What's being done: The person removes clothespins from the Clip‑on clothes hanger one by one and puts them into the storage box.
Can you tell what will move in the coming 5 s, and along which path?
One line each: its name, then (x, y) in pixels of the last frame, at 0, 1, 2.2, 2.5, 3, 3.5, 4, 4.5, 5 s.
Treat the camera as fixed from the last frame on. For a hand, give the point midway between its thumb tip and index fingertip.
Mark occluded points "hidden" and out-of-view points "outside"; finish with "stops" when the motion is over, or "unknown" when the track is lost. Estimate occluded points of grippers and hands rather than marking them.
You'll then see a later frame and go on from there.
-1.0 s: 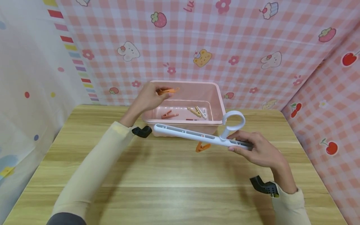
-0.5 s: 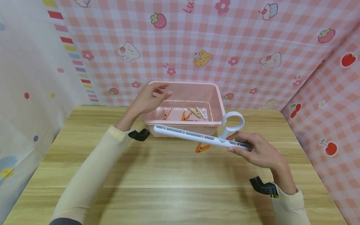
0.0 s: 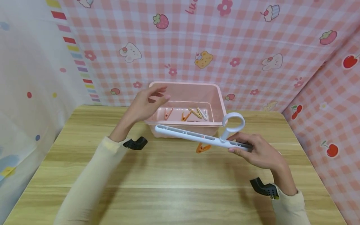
white clip-on clothes hanger: (220, 142) (220, 142) (219, 142) (218, 141) (216, 140) (214, 141) stops
orange clothespin: (202, 148) (203, 147) (201, 148) (200, 147) (198, 146) (196, 146) (195, 147) (193, 148) (190, 145)
left hand: (169, 93) (168, 106) (162, 122) (167, 128) (177, 137) (187, 142) (194, 146) (194, 148) (191, 145)
right hand: (225, 146) (226, 146) (224, 146) (223, 145) (221, 144) (219, 145) stops

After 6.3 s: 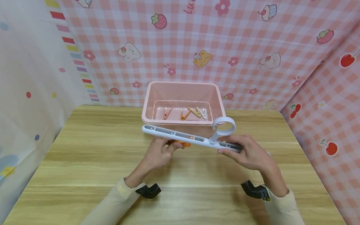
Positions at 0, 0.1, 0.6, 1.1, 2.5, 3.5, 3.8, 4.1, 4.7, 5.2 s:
orange clothespin: (183, 144) (183, 144) (183, 144) (180, 141) (172, 137) (165, 119) (163, 115) (161, 111) (160, 100) (164, 94)
left hand: (184, 140) (184, 140) (183, 139) (181, 136) (177, 136) (164, 121) (165, 117) (164, 111) (164, 103) (166, 97)

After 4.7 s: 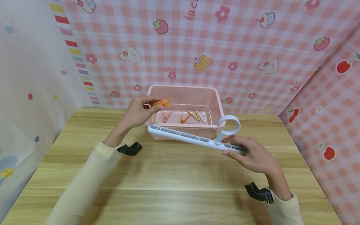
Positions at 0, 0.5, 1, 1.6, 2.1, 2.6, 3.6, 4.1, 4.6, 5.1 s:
white clip-on clothes hanger: (215, 144) (216, 144) (215, 145) (214, 145) (214, 144) (213, 145) (202, 154) (194, 159) (186, 162) (184, 168)
orange clothespin: (161, 103) (164, 97) (167, 94) (170, 122) stops
left hand: (164, 106) (166, 100) (171, 96) (169, 92) (167, 94) (172, 113) (166, 152) (157, 157) (152, 161) (151, 166)
right hand: (220, 148) (220, 148) (219, 149) (218, 148) (219, 148) (217, 149) (207, 156) (210, 160) (212, 163) (210, 169)

